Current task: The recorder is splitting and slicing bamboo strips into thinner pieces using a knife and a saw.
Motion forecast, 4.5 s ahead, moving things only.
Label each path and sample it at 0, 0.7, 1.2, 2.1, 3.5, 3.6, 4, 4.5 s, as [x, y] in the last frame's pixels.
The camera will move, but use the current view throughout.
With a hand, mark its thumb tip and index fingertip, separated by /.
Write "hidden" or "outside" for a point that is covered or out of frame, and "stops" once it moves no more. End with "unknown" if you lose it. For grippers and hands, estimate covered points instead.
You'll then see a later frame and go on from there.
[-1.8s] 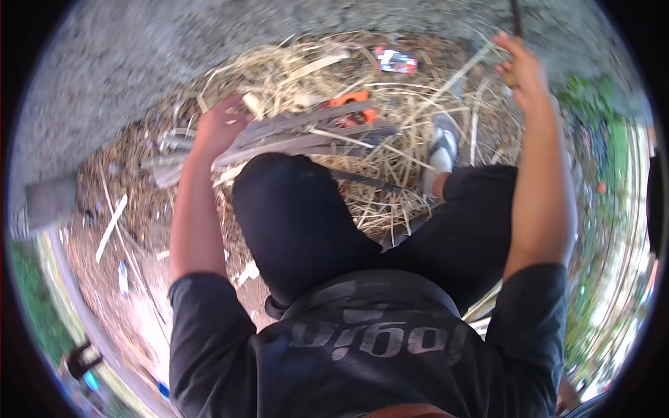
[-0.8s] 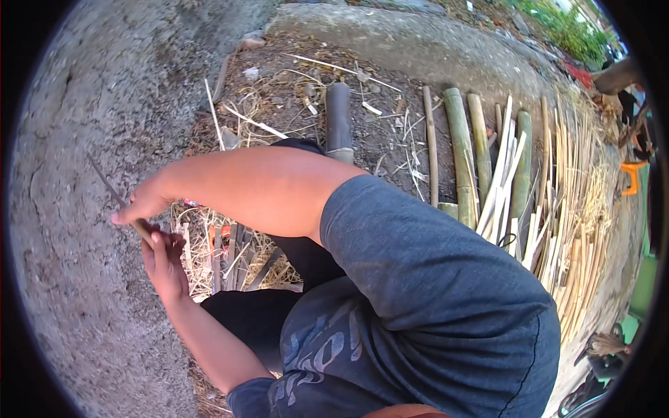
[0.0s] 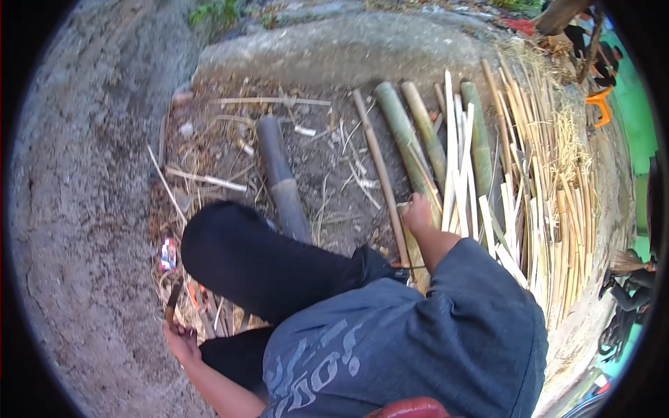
right hand: [408, 200]/[411, 197] [452, 198]/[462, 192] [450, 196]/[458, 195] [443, 193]/[452, 197] [444, 207]/[458, 190] [445, 204]/[460, 188] [440, 201]/[449, 194] [433, 201]/[443, 195]

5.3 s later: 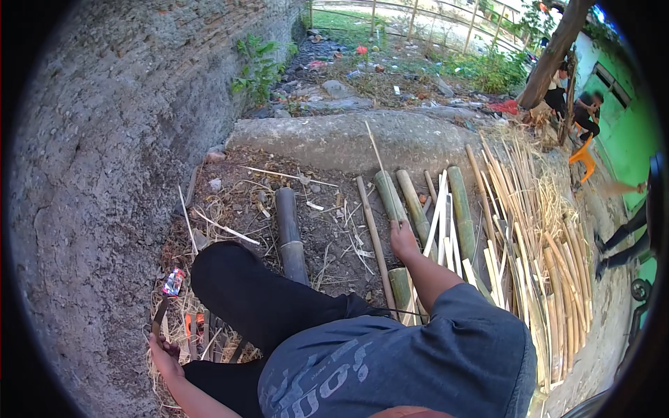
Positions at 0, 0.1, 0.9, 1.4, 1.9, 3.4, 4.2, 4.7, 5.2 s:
long knife with wooden handle: [160, 315] [158, 318] [145, 326] [121, 283] [141, 279] [137, 232] [120, 229] [164, 346] [164, 356]
long bamboo strip with dark outer skin: [394, 207] [388, 198] [227, 59] [164, 209] [156, 239] [180, 320] [159, 346] [162, 364] [162, 374]
left hand: [148, 331]/[161, 338] [148, 331]/[161, 338] [149, 332]/[160, 332] [147, 309]/[146, 310] [155, 303]/[156, 301] [179, 335]/[172, 336] [164, 372]/[159, 375] [162, 370]/[169, 383] [164, 383]/[169, 393]
right hand: [395, 218]/[403, 220] [389, 204]/[396, 205] outside/[215, 6] [173, 155]/[151, 166] [166, 170]/[146, 188] [130, 241]/[144, 224] [129, 251]/[140, 234] [180, 342]/[193, 336] [181, 348]/[193, 340]

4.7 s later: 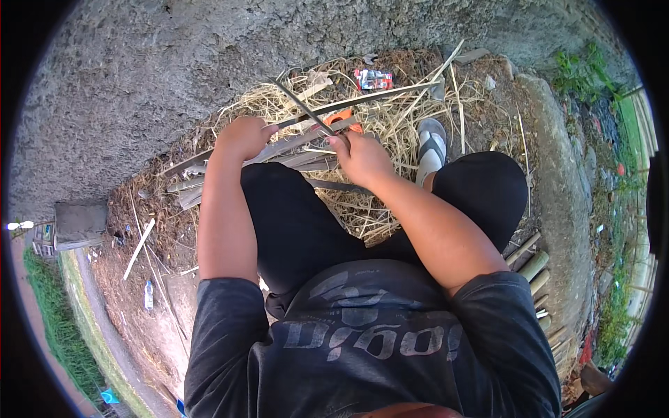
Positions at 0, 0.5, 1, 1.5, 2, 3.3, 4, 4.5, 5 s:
long knife with wooden handle: [311, 115] [298, 120] [310, 113] [348, 113] [362, 108] [348, 107] [289, 120] [324, 114] [372, 105]
long bamboo strip with dark outer skin: [284, 123] [270, 130] [230, 138] [238, 153] [238, 145] [241, 138] [240, 138] [252, 153] [245, 143]
left hand: [273, 125]/[259, 137] [257, 135]/[244, 144] [201, 157]/[189, 169] [211, 170]/[198, 183] [219, 155]/[207, 168] [223, 146]/[209, 158] [223, 145]/[210, 159] [232, 167]/[220, 178] [231, 150]/[215, 165]
right hand: [336, 136]/[349, 145] [329, 140]/[344, 147] [334, 127]/[345, 138] [354, 122]/[366, 136] [363, 116]/[371, 129] [353, 115]/[357, 127] [318, 133]/[325, 143] [346, 132]/[355, 140] [368, 111]/[371, 126]

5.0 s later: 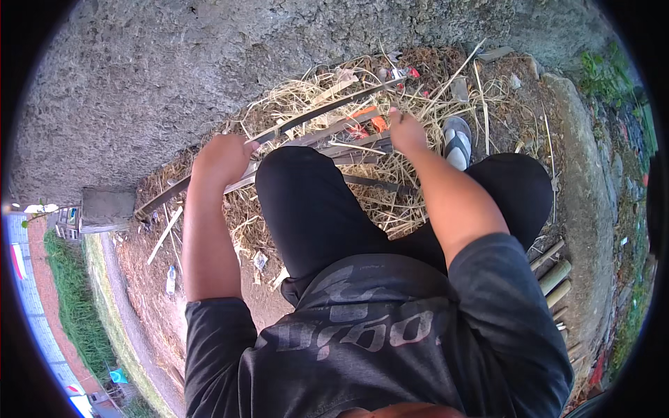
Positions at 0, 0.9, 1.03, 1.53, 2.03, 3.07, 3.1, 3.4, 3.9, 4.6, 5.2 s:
long knife with wooden handle: [394, 100] [370, 99] [395, 99] [388, 97] [394, 102] [337, 113] [326, 114] [285, 129] [262, 121] [286, 122] [266, 123]
long bamboo strip with dark outer skin: [269, 134] [262, 125] [266, 127] [267, 128] [269, 130] [215, 158] [216, 157] [201, 155] [199, 141] [205, 137] [207, 147]
left hand: [255, 139]/[239, 153] [251, 127]/[236, 139] [251, 131]/[237, 141] [252, 135]/[240, 142] [253, 134]/[238, 146] [178, 177]/[165, 188] [181, 176]/[168, 186] [180, 165]/[168, 175] [177, 149]/[160, 162] [169, 149]/[158, 160] [173, 160]/[163, 173]
right hand: [390, 107]/[395, 122] [381, 112]/[385, 125] [396, 108]/[401, 124] [395, 105]/[403, 123] [399, 108]/[405, 126] [350, 121]/[356, 130] [341, 124]/[348, 132] [297, 129]/[306, 138] [298, 129]/[307, 138] [306, 131]/[312, 141] [296, 127]/[307, 138]

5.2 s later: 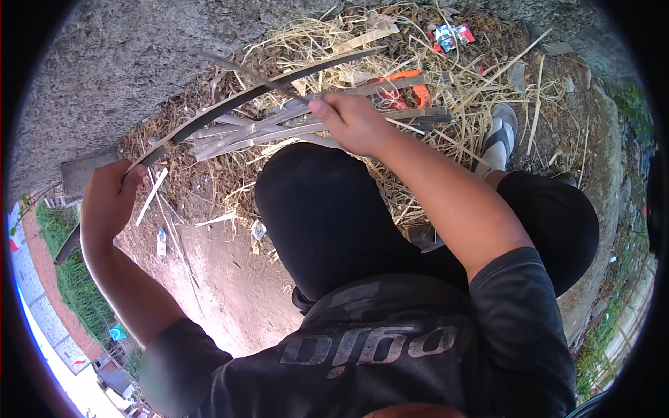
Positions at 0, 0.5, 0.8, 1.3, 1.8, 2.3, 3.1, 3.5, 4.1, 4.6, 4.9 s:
long knife with wooden handle: [274, 86] [322, 66] [302, 88] [356, 59] [368, 59] [312, 80] [305, 81] [379, 71] [373, 65] [363, 73] [343, 82]
long bamboo strip with dark outer skin: [186, 130] [184, 132] [185, 125] [195, 146] [193, 132] [194, 129] [197, 134] [207, 150] [203, 138] [190, 144] [194, 140]
left hand: [138, 162]/[129, 180] [141, 166]/[131, 180] [136, 164]/[125, 178] [150, 183]/[138, 198] [142, 170]/[130, 187] [141, 165]/[133, 185] [149, 170]/[143, 190] [161, 187]/[154, 204] [154, 176]/[146, 194] [150, 177]/[140, 193] [150, 175]/[139, 192]
right hand: [323, 98]/[332, 108] [340, 76]/[353, 89] [314, 97]/[329, 109] [374, 81]/[382, 93] [388, 79]/[390, 96] [346, 110]/[350, 119] [331, 111]/[345, 119] [381, 98]/[390, 108] [380, 88]/[386, 101] [375, 94]/[382, 103] [361, 91]/[366, 98]

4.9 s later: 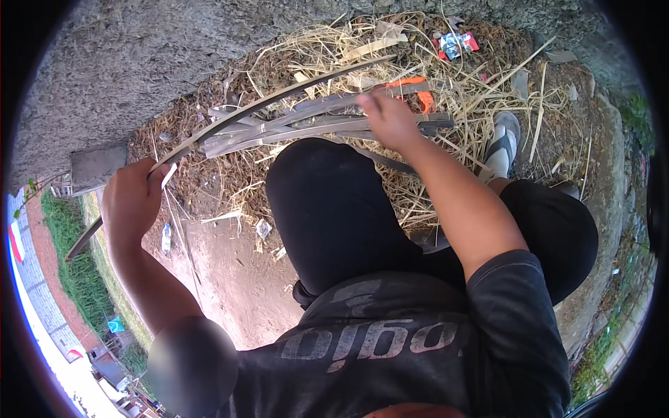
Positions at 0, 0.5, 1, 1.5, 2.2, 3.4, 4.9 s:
long knife with wooden handle: [350, 86] [348, 79] [387, 75] [379, 69] [341, 73] [357, 74] [328, 83]
long bamboo strip with dark outer skin: [207, 133] [206, 137] [206, 141] [208, 134] [214, 136] [201, 141] [194, 104]
left hand: [163, 162]/[152, 177] [164, 167]/[155, 173] [168, 171]/[156, 180] [166, 164]/[154, 176] [171, 168]/[158, 180] [164, 159]/[156, 175] [160, 119]/[142, 125]
right hand: [366, 94]/[372, 102] [374, 107]/[384, 117] [393, 101]/[398, 110] [388, 92]/[394, 105] [369, 105]/[377, 115] [369, 77]/[376, 92] [343, 91]/[349, 102]

